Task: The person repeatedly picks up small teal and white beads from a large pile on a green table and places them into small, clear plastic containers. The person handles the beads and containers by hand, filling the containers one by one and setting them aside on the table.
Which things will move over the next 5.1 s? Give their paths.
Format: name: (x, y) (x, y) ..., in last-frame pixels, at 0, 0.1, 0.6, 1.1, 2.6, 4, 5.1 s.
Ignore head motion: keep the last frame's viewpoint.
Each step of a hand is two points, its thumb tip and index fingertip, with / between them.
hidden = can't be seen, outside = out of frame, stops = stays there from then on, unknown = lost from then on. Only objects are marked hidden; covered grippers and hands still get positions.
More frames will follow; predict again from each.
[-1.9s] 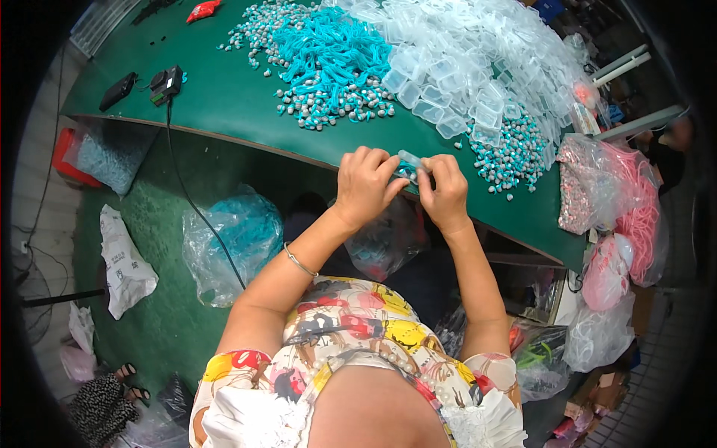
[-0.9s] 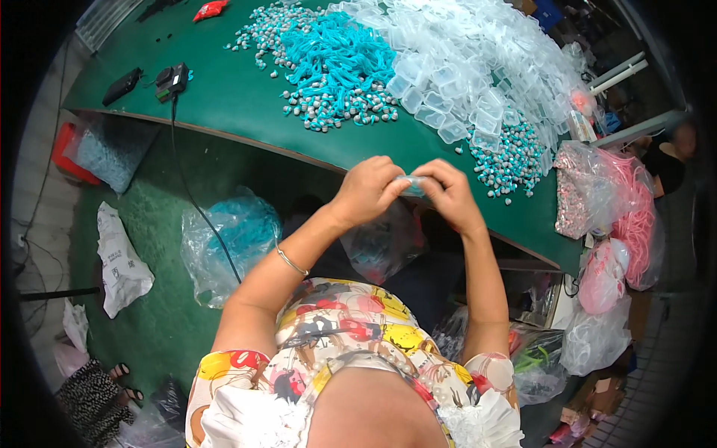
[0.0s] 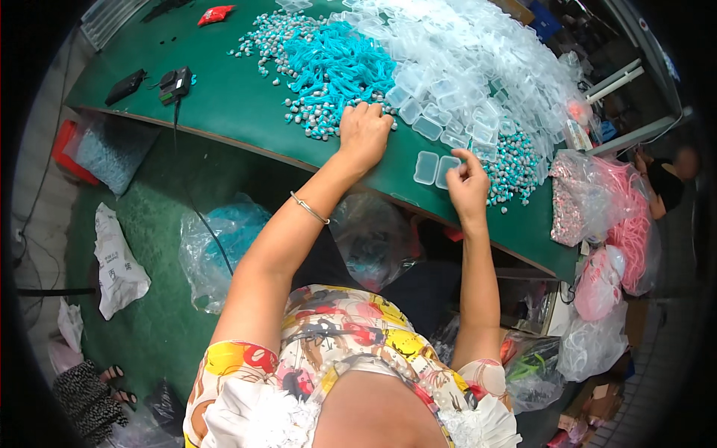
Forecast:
clear plastic container: (437, 170) (435, 170) (413, 177) (413, 176) (403, 170) (404, 170) (400, 178)
teal cord bundle: hidden hidden hidden hidden (387, 68) (405, 176) hidden
left hand: (384, 128)/(386, 125) (386, 137)/(387, 133) (385, 147)/(381, 143) (406, 179)/(404, 173) (397, 192)/(396, 168) (396, 190)/(395, 166) (396, 181)/(385, 174)
right hand: (451, 168)/(452, 153) (445, 173)/(449, 165) (456, 159)/(460, 157) (427, 185)/(428, 177) (398, 82)/(391, 82) (421, 163)/(418, 148) (404, 186)/(404, 175)

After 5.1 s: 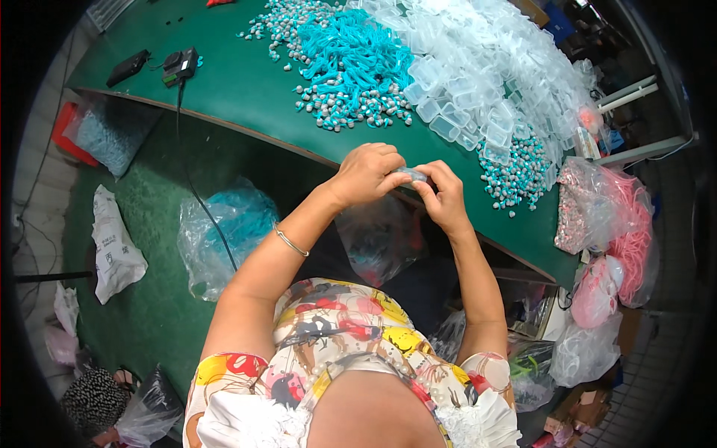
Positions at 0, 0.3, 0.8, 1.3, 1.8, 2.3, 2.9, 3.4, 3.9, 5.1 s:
clear plastic container: (411, 175) (410, 180) (421, 237) hidden hidden hidden hidden hidden hidden hidden
clear plastic container: (449, 122) (449, 122) (450, 121) (443, 161) (425, 165) (425, 165) (425, 165) (423, 159) stops
left hand: (408, 178)/(397, 170) (404, 184)/(396, 176) (414, 244)/(411, 229) (409, 136)/(409, 129) (399, 146)/(403, 144) (394, 144)/(396, 139) (403, 166)/(405, 160) (404, 175)/(413, 152) stops
right hand: (415, 183)/(416, 172) (413, 189)/(414, 176) (449, 133)/(455, 115) (455, 152)/(455, 140) (493, 179)/(494, 173) (479, 172)/(478, 171) (467, 170)/(464, 167) (450, 172)/(450, 170) (429, 176)/(431, 173) (398, 92)/(394, 82)

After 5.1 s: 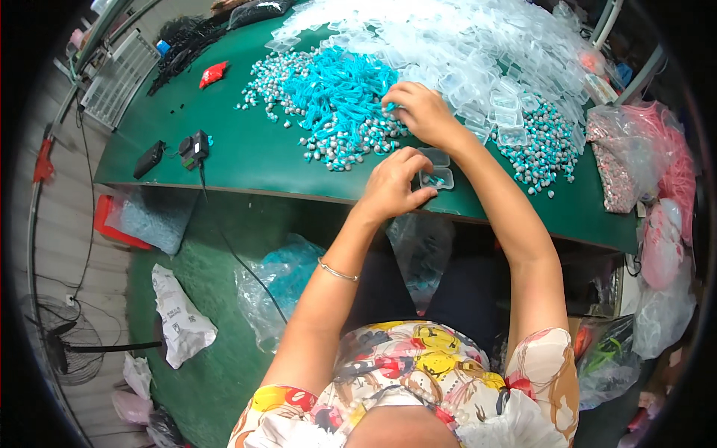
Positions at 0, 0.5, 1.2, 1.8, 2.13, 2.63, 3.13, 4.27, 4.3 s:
clear plastic container: (435, 169) (436, 169) (434, 168) (438, 174) (438, 177) (447, 215) hidden hidden hidden
clear plastic container: (475, 131) (475, 131) (475, 131) (475, 131) (475, 131) (463, 139) (454, 154) (447, 169) (447, 169)
teal cord bundle: (389, 108) (436, 168) (436, 174) (437, 172) (436, 177) (445, 216) hidden hidden hidden
left hand: (432, 192)/(428, 170) (431, 192)/(423, 162) (430, 191)/(424, 168) (432, 185)/(430, 161) (430, 182)/(425, 172) (441, 225)/(435, 209) (437, 277)/(437, 262) (401, 168)/(403, 161) (401, 169)/(403, 162)
right hand: (394, 113)/(386, 105) (443, 173)/(447, 162) (444, 151)/(439, 140) (449, 188)/(447, 163) (442, 185)/(442, 173) (462, 157)/(463, 146) (449, 173)/(452, 173) (465, 162)/(459, 150) (464, 163)/(459, 152)

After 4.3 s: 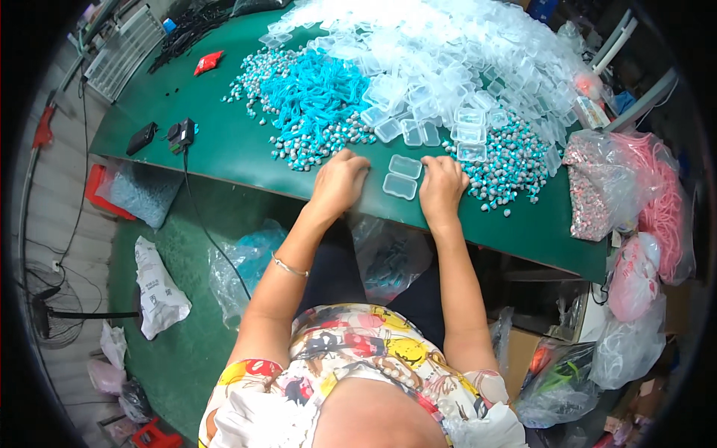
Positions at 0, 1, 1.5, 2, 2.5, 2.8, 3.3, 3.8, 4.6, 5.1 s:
clear plastic container: (402, 177) (402, 177) (395, 174) (382, 172) (381, 173) (381, 171) (382, 172) (385, 172) (383, 181) (386, 182)
teal cord bundle: hidden hidden hidden hidden (367, 103) (388, 175) (383, 178) stops
left hand: (362, 171)/(365, 164) (389, 182)/(395, 176) (389, 193)/(387, 182) (381, 196)/(377, 169) (382, 195)/(375, 170) (381, 196)/(376, 168) (381, 195)/(374, 168) (382, 195)/(375, 163) (381, 194)/(377, 169) (381, 193)/(377, 171)
right hand: (427, 171)/(424, 160) (417, 191)/(419, 186) (407, 190)/(408, 186) (381, 130)/(377, 121) (370, 113)/(369, 102) (396, 182)/(399, 169) (397, 179)/(396, 172) (400, 163)/(399, 151) (414, 190)/(408, 182) (410, 201)/(400, 185)

